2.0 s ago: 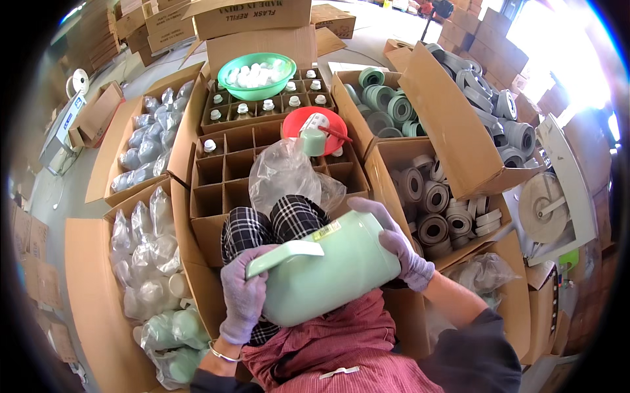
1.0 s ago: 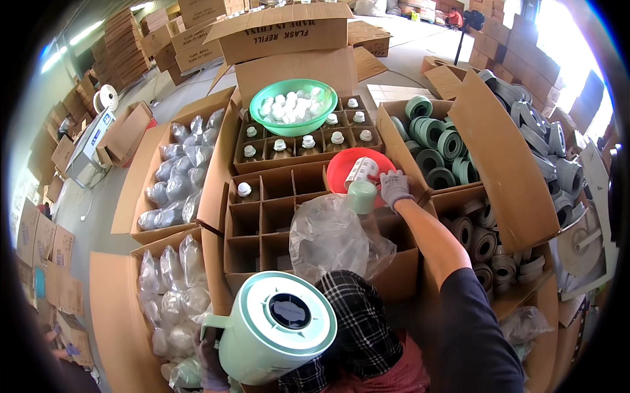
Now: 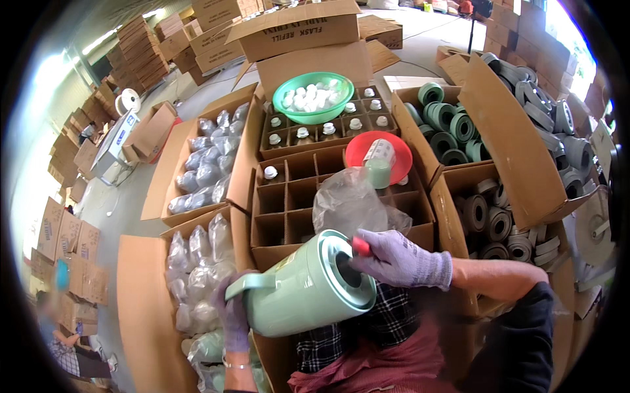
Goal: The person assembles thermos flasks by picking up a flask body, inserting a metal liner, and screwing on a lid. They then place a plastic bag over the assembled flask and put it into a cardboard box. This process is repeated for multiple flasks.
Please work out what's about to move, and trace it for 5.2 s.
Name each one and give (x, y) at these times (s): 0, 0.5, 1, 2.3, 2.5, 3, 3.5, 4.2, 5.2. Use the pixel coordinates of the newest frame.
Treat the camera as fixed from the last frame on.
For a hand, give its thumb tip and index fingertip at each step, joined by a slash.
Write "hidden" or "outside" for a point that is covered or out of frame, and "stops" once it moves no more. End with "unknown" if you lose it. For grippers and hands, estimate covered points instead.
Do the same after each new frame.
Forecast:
mint green thermos flask: (303, 287) (278, 269) (271, 244) (361, 317) (361, 329) (356, 331) (356, 329) (356, 329) (334, 340)
mint green cup lid: (378, 173) (378, 173) (375, 157) (346, 230) (355, 274) (353, 274) (344, 278) (344, 278) (307, 295)
red-handled tool: (358, 248) (414, 162) hidden hidden hidden hidden hidden hidden hidden
clear plastic bag: (204, 314) (204, 314) (204, 314) (204, 314) (204, 314) (213, 309) (240, 237) (314, 242) (317, 343)
left hand: (240, 283)/(242, 278) (240, 278)/(243, 269) (267, 282)/(269, 267) (331, 289)/(325, 280) (324, 329)/(334, 320) (207, 299)/(201, 299) (185, 215)/(221, 190) (281, 255)/(284, 243) (288, 360)/(293, 345)
right hand: (352, 264)/(357, 252) (409, 154)/(412, 154) (371, 164)/(384, 132) (346, 216)/(331, 212) (363, 273)/(346, 248) (361, 266)/(351, 245) (287, 159)/(275, 173) (368, 213)/(358, 200) (403, 363)/(399, 358)

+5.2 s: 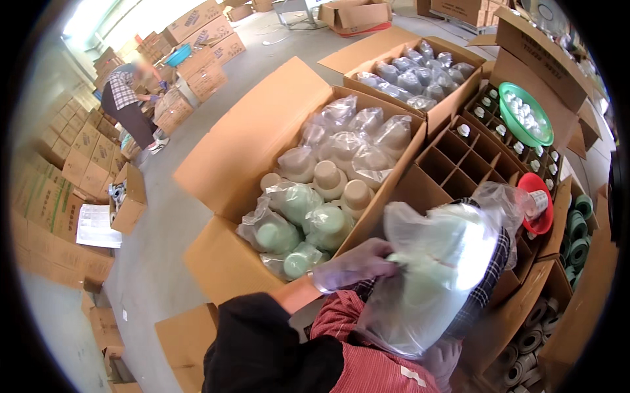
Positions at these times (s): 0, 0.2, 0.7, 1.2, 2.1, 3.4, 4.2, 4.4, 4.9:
mint green thermos flask: (428, 285) (355, 248) (234, 201) (256, 206) (298, 196) stops
mint green cup lid: (455, 234) (343, 169) (265, 201) (252, 207) (247, 209) hidden hidden hidden hidden
clear plastic bag: (428, 275) (341, 238) (222, 200) (249, 203) (295, 194) stops
cream thermos flask body: (275, 187) (275, 187) (275, 187) (275, 187) (269, 174) (467, 277) (458, 273) stops
beige cup lid: (271, 182) (271, 182) (271, 182) (271, 182) (270, 151) (539, 221) stops
silver flask liner: (463, 132) (463, 132) (463, 132) (463, 132) (463, 132) (463, 132) (473, 122) (504, 130) (517, 211)
left hand: (396, 267)/(407, 260) (293, 235)/(311, 224) (234, 195)/(230, 194) (276, 211)/(279, 211) (257, 184)/(254, 180) (479, 223)/(483, 237) (452, 156)/(455, 163) (455, 139)/(462, 147) (513, 201)/(512, 166)
right hand: (425, 353)/(432, 346) (411, 322)/(415, 310) (404, 297)/(402, 286) (396, 294)/(393, 282) (388, 284)/(389, 264) (533, 214)/(551, 217) (475, 136)/(476, 119) (509, 155)/(518, 137) (515, 286)/(523, 260)

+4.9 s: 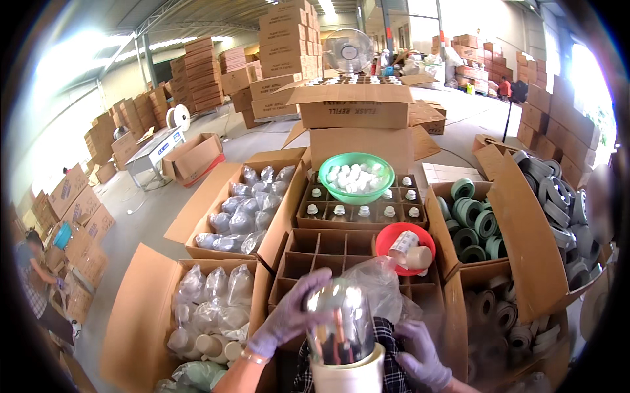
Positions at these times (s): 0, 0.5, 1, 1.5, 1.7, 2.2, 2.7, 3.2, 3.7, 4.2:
cream thermos flask body: (348, 375) outside (292, 372) (287, 363) (281, 346) outside outside stops
silver flask liner: (340, 322) outside (324, 375) (321, 367) (359, 382) (342, 366) (333, 372) stops
beige screw-on flask base: hidden hidden hidden hidden hidden (473, 327) (477, 277) (345, 285) (315, 297) (325, 307)
left hand: (327, 320)/(321, 278) outside/(266, 386) (268, 386)/(263, 361) (272, 367)/(262, 344) (256, 329)/(251, 302) (339, 374)/(339, 358) (355, 332)/(351, 311) (336, 311)/(322, 282) (312, 331)/(318, 293) (314, 321)/(309, 289)
right hand: (393, 365)/(394, 333) outside/(337, 370) outside/(326, 342) outside/(321, 344) outside/(357, 360) (464, 328)/(471, 321) (480, 292)/(480, 280) (359, 311)/(354, 288) (329, 314)/(325, 284) (340, 320)/(322, 298)

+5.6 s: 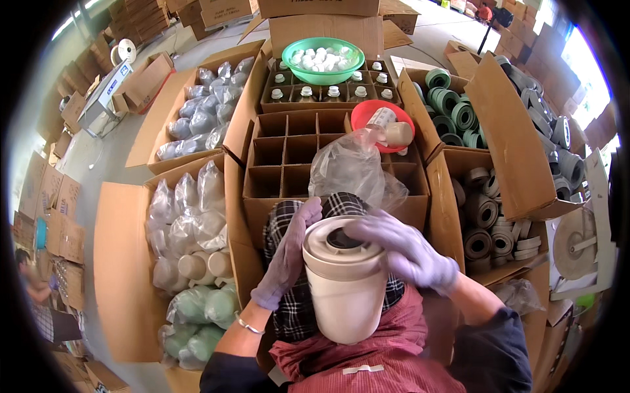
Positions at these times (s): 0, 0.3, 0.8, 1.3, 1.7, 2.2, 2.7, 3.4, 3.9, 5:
cream thermos flask body: (346, 293) (376, 313) (376, 298) (382, 280) (375, 279) (373, 273) (333, 187) (297, 129) (285, 111) (311, 109)
beige cup lid: (398, 135) (398, 135) (398, 135) (398, 135) (398, 135) (398, 135) (397, 133) (334, 159) (316, 163) (317, 185)
beige screw-on flask base: (345, 244) (434, 287) (441, 297) (442, 272) (443, 260) (440, 252) (366, 127) (277, 100) (266, 70) (299, 61)
cardboard box of grey flask bases: (522, 138) (522, 138) (522, 138) (522, 138) (522, 138) (522, 138) (522, 138) (522, 138) (522, 138) (520, 124)
left hand: (318, 231)/(316, 205) (341, 283)/(335, 263) (365, 316)/(368, 298) (360, 273)/(364, 264) (348, 252)/(351, 254) (332, 240)/(341, 254) (254, 191)/(265, 179) (294, 154)/(308, 148) (287, 152)/(289, 140) (314, 152)/(312, 135)
right hand: (377, 258)/(352, 234) (426, 279)/(426, 273) (437, 264)/(421, 255) (449, 238)/(426, 226) (453, 249)/(430, 217) (468, 266)/(436, 207) (413, 147)/(411, 130) (346, 174)/(334, 149) (337, 162)/(354, 136) (539, 151)/(547, 162)

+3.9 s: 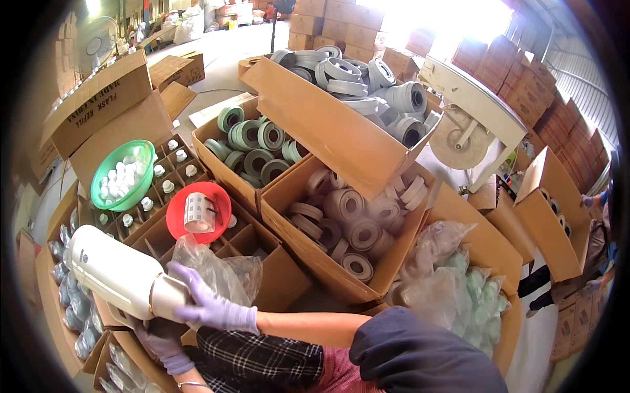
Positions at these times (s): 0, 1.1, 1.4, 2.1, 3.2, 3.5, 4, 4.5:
red-handled tool: hidden (212, 205) (212, 205) hidden (213, 211) (191, 234) outside outside
cream thermos flask body: (116, 272) (129, 259) (134, 256) (125, 263) (117, 306) (164, 369) outside (218, 382)
beige cup lid: (171, 298) (188, 309) (192, 305) (193, 314) (203, 367) hidden hidden hidden
beige screw-on flask base: (79, 248) (91, 224) (100, 214) (84, 228) (63, 245) (133, 328) (229, 372) (229, 357)
cardboard box of grey flask bases: (340, 113) (330, 103) (335, 110) (312, 113) (310, 121) stops
left hand: (143, 312)/(138, 294) (156, 303)/(146, 285) (160, 297)/(148, 281) (165, 306)/(142, 291) (148, 353)/(135, 345) outside/(143, 389) outside outside
right hand: (174, 307)/(172, 265) (363, 117)/(379, 118) (317, 103)/(334, 104) (214, 120)/(222, 106) (209, 205)/(223, 199) (199, 235)/(196, 233) (251, 382)/(238, 390) (242, 377)/(223, 380)

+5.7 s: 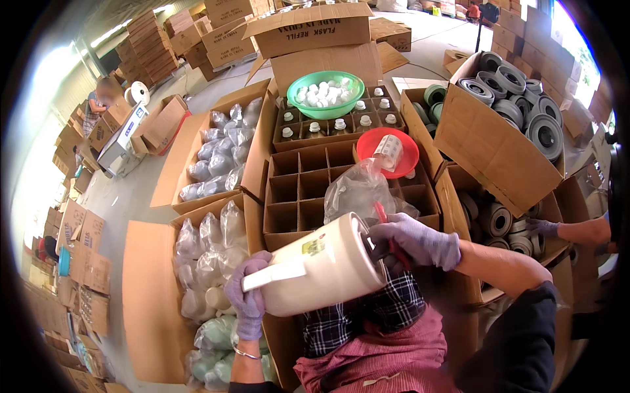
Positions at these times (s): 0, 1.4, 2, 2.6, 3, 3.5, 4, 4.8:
red-handled tool: (390, 241) (408, 163) (397, 161) stops
cream thermos flask body: (310, 270) (362, 313) (362, 313) (362, 313) (362, 313) (362, 313) (364, 322) (340, 321)
beige cup lid: hidden (348, 254) (348, 254) (348, 254) (348, 254) (348, 254) (353, 270) (313, 265)
clear plastic bag: (193, 305) (193, 305) (189, 307) (189, 259) (311, 178) (334, 193) (333, 256) (330, 315)
left hand: (260, 273)/(261, 263) (327, 302)/(326, 280) (207, 288)/(195, 287) (180, 243)/(189, 241) (231, 211)/(263, 175) (303, 201)/(310, 191) (349, 320)/(324, 283) (296, 326)/(302, 320)
right hand: (371, 232)/(369, 243) (405, 156)/(408, 156) (411, 214)/(406, 208) (322, 213)/(313, 195) (340, 134)/(334, 147) (357, 197)/(349, 176) (400, 270)/(402, 252) (410, 350)/(408, 347)

